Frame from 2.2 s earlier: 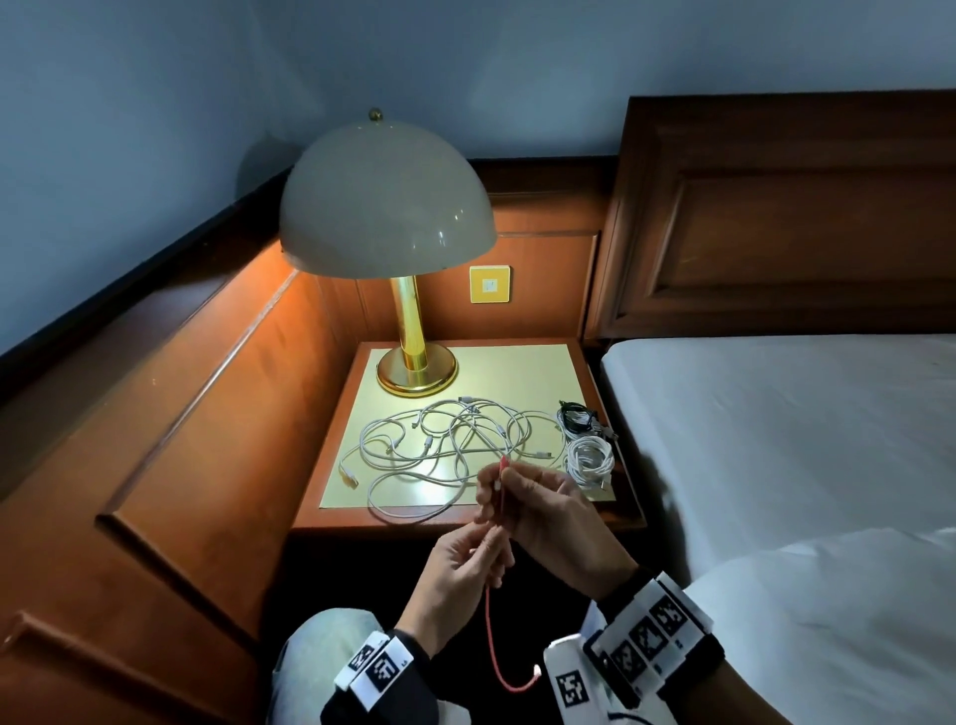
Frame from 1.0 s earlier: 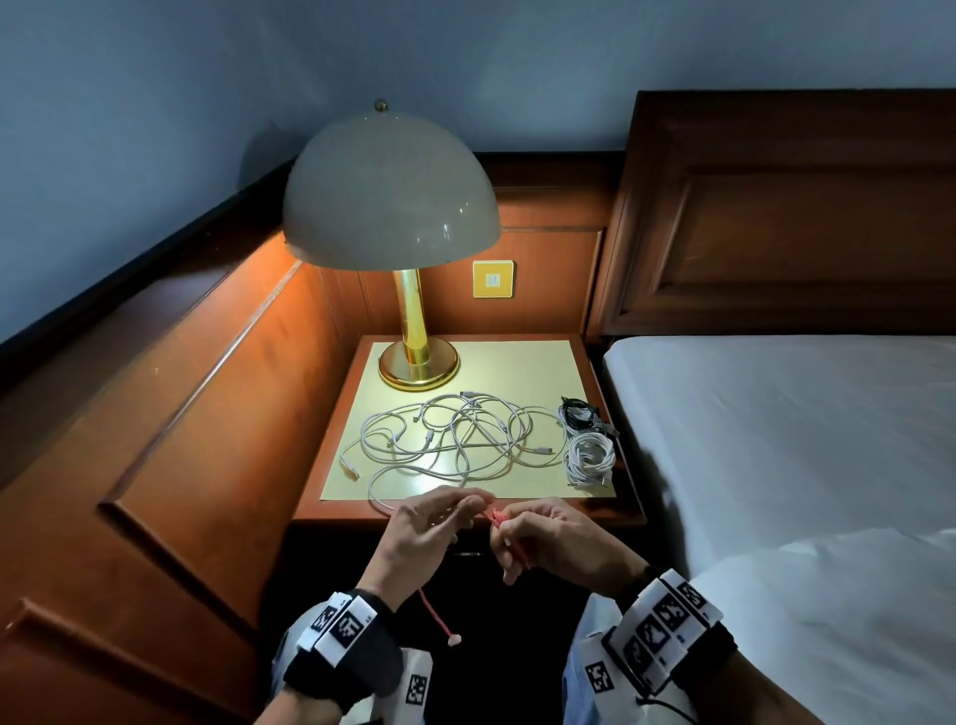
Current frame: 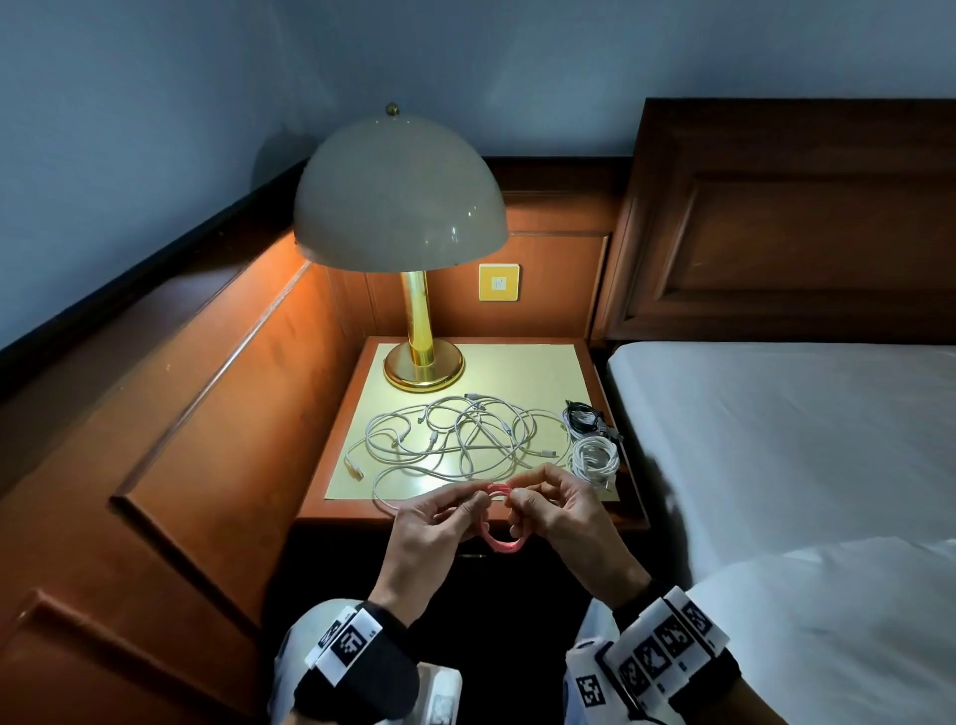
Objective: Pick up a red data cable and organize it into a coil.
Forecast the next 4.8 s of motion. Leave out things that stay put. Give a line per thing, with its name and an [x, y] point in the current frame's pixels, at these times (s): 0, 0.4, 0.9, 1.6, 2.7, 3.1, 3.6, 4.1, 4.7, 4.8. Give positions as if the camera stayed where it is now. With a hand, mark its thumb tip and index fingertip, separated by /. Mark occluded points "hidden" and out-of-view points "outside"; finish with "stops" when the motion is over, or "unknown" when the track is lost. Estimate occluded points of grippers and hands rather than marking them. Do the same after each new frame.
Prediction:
red data cable: [502, 520] [511, 525] [510, 515] [496, 525] [494, 543] [496, 542] [497, 543] [489, 527] [499, 542] [501, 541]
left hand: [482, 501]/[488, 486] [491, 504]/[493, 494] [481, 496]/[488, 486] [473, 499]/[478, 496] [479, 510]/[484, 498] [489, 517]/[485, 498] [479, 519]/[484, 509] [462, 516]/[465, 503] [475, 521]/[480, 506] [475, 519]/[480, 505]
right hand: [516, 493]/[512, 492] [530, 486]/[510, 501] [490, 545]/[481, 558] [524, 516]/[523, 518] [503, 510]/[504, 530] [508, 496]/[505, 528] [506, 502]/[506, 503] [565, 470]/[558, 495] [507, 502]/[500, 510] [512, 507]/[494, 523]

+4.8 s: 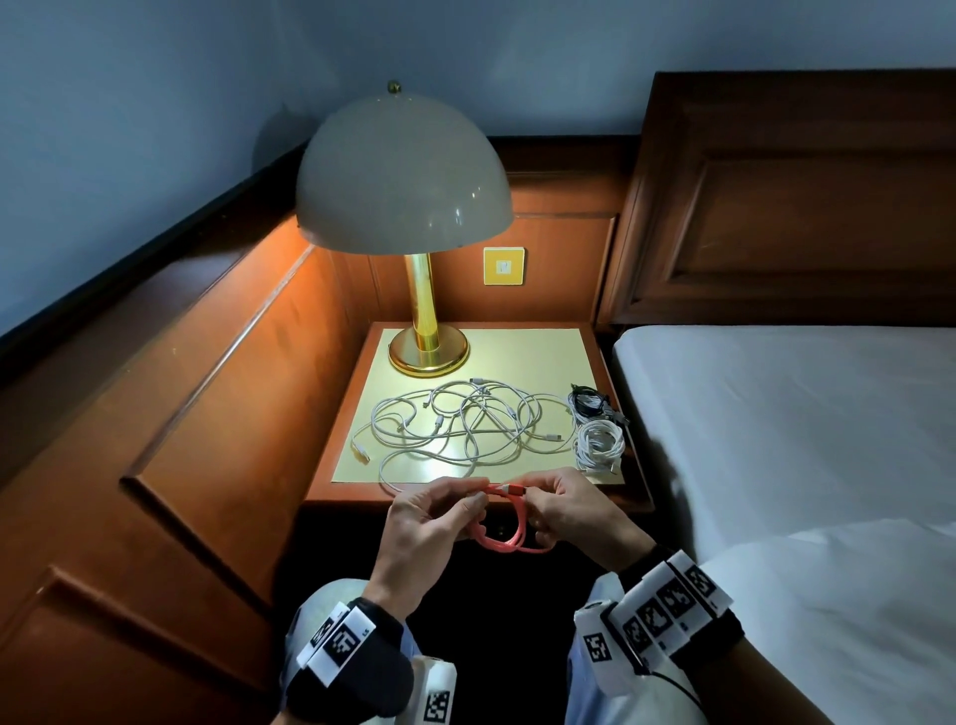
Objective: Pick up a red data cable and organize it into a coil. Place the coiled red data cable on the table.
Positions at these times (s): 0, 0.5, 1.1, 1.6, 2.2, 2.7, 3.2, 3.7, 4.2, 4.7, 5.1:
red data cable: [506, 522] [503, 531] [506, 532] [510, 547] [525, 544] [513, 519] [540, 501] [591, 455] [600, 437] stops
left hand: [480, 500]/[485, 486] [482, 505]/[491, 494] [485, 506]/[497, 498] [499, 524]/[506, 513] [505, 535]/[500, 513] [489, 514]/[487, 491] [528, 487]/[525, 470] [582, 468]/[584, 437] [602, 446]/[590, 416] [592, 446]/[575, 417] [560, 461]/[546, 430]
right hand: [517, 489]/[500, 504] [512, 514]/[505, 522] [503, 514]/[490, 492] [500, 489]/[510, 486] [507, 497]/[521, 492] [525, 506]/[524, 462] [554, 535]/[554, 476] [603, 482]/[602, 431] [610, 451]/[608, 414] [606, 448]/[616, 407] [602, 443]/[610, 413]

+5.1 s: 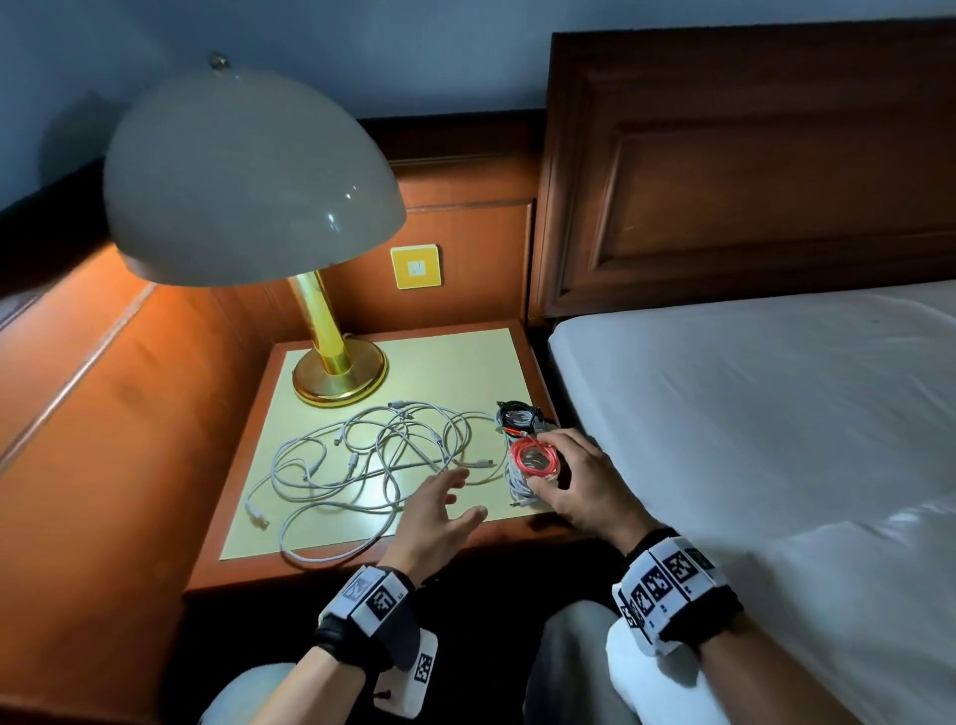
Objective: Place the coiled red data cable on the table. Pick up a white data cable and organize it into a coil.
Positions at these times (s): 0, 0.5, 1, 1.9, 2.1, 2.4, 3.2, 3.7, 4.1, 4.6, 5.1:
white data cable: [391, 498] [391, 498] [391, 498] [396, 525] [392, 542] [372, 620] [401, 639] [428, 598] [414, 611] [367, 636] [373, 597]
left hand: [485, 505]/[469, 466] [386, 542]/[371, 506] [356, 515]/[352, 490] [327, 516]/[321, 530] [317, 529]/[307, 558] [331, 643]/[335, 656] [376, 645]/[373, 639] [414, 550]/[410, 529] [406, 569]/[411, 563] [347, 601]/[352, 602] [345, 589]/[355, 585]
right hand: [530, 479]/[537, 439] [438, 512]/[440, 475] [429, 498]/[423, 468] [412, 467]/[407, 459] [420, 492]/[411, 480] [415, 537]/[400, 522] [433, 534]/[435, 526] [431, 518]/[433, 509] [416, 554]/[421, 554] [413, 588]/[415, 599] [432, 569]/[424, 591]

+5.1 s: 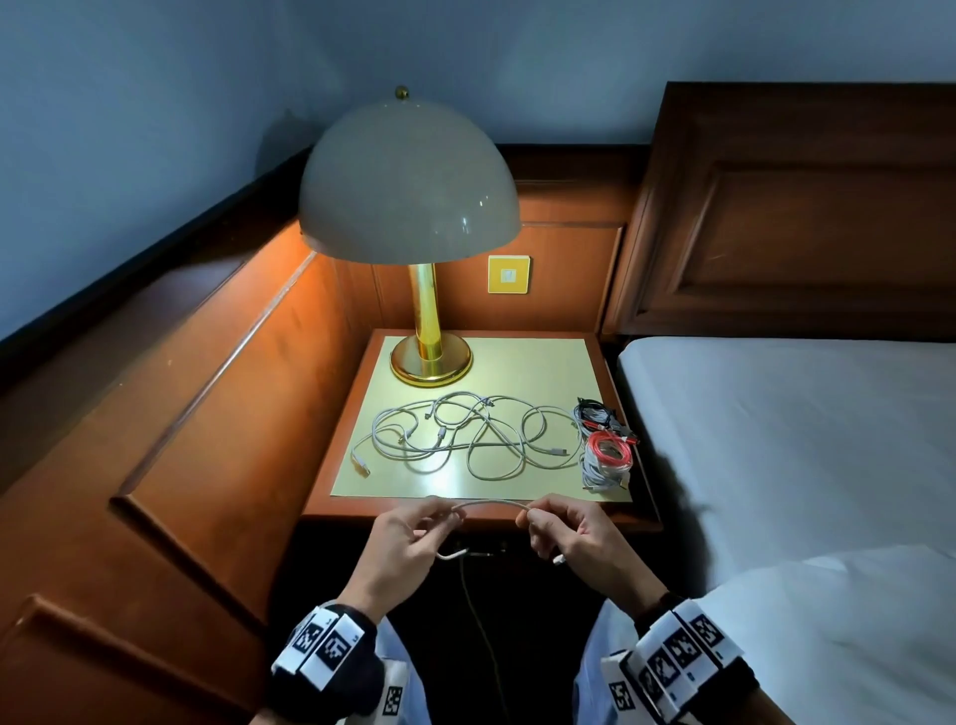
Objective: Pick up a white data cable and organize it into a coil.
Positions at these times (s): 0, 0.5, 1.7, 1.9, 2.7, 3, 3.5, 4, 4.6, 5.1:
white data cable: [475, 531] [464, 522] [496, 550] [495, 532] [508, 520] [513, 548] [511, 553] [500, 555] [507, 501] [503, 525]
left hand: [457, 518]/[466, 515] [459, 494]/[474, 485] [485, 540]/[508, 539] [498, 528]/[504, 556] [501, 537]/[501, 531] [498, 525]/[500, 524] [496, 521]/[502, 523] [492, 508]/[494, 523] [512, 551]/[519, 558] [495, 537]/[498, 533]
right hand: [530, 513]/[523, 529] [514, 504]/[499, 518] [499, 509]/[477, 509] [503, 498]/[488, 485] [510, 528]/[506, 537] [510, 530]/[498, 549] [513, 545]/[495, 562] [500, 545]/[476, 552] [500, 515]/[490, 504] [503, 542]/[499, 546]

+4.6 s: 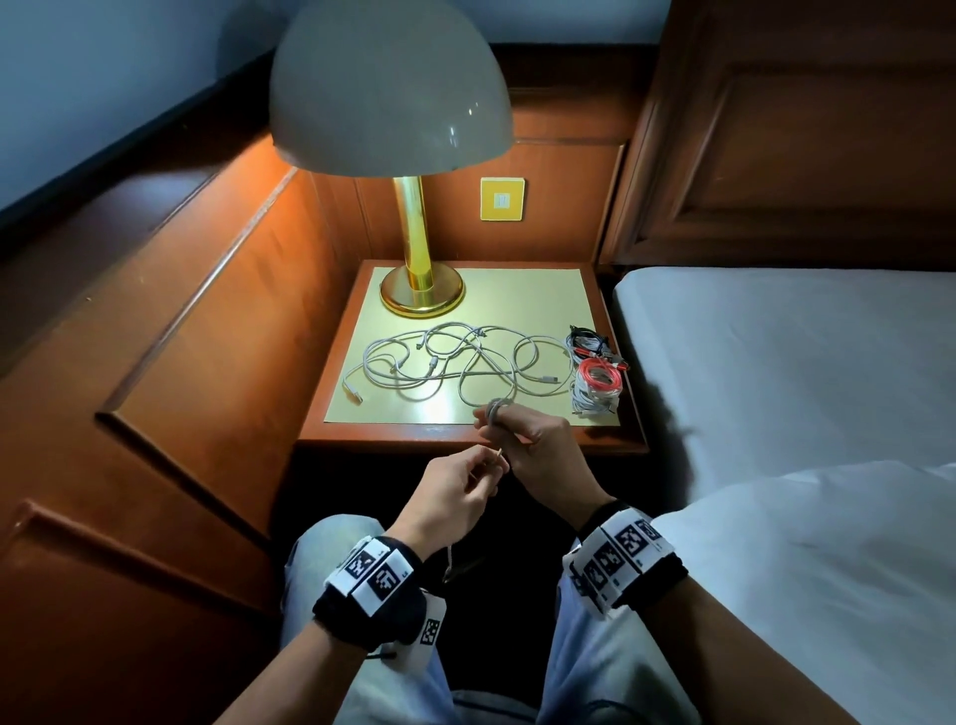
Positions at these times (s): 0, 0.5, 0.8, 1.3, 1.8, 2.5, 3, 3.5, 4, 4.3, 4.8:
white data cable: [496, 420] [491, 442] [495, 452] [486, 449] [485, 431] [520, 405] [511, 431] [498, 453] [489, 445] [493, 444] [492, 416]
left hand: [500, 466]/[507, 473] [483, 453]/[487, 450] [493, 447]/[485, 442] [493, 413]/[505, 434] [484, 432]/[485, 456] [507, 465]/[516, 485] [496, 443]/[492, 444] [502, 435]/[490, 426] [491, 411]/[501, 443] [496, 415]/[499, 450] [506, 433]/[503, 466]
right hand: [488, 433]/[479, 423] [491, 458]/[487, 462] [496, 464]/[501, 477] [490, 452]/[488, 471] [480, 440]/[478, 456] [502, 423]/[500, 421] [507, 451]/[510, 460] [506, 457]/[496, 468] [495, 450]/[478, 467] [498, 450]/[478, 460] [488, 436]/[476, 434]

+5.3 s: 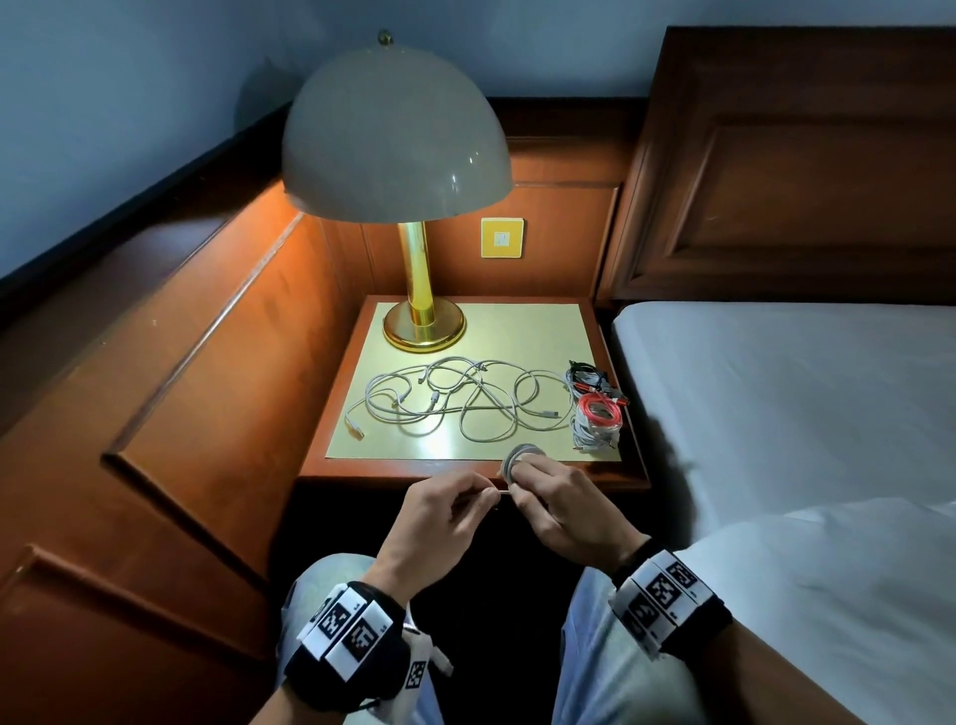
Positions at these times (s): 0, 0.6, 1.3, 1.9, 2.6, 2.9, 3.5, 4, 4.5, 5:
white data cable: [518, 460] [506, 487] [521, 478] [523, 475] [508, 484] [512, 471] [485, 471] [485, 479] [494, 485] [500, 499]
left hand: [495, 496]/[495, 495] [502, 481]/[491, 470] [498, 487]/[507, 467] [501, 476]/[516, 471] [488, 467]/[500, 474] [491, 461]/[495, 464] [465, 461]/[472, 458] [467, 467]/[474, 466] [482, 471]/[485, 469] [485, 486]/[491, 487]
right hand: [513, 485]/[514, 495] [517, 490]/[507, 515] [535, 461]/[502, 478] [534, 448]/[501, 467] [518, 461]/[511, 481] [526, 460]/[494, 490] [506, 501]/[498, 491] [508, 485]/[491, 490] [499, 490]/[497, 455] [500, 470]/[504, 465]

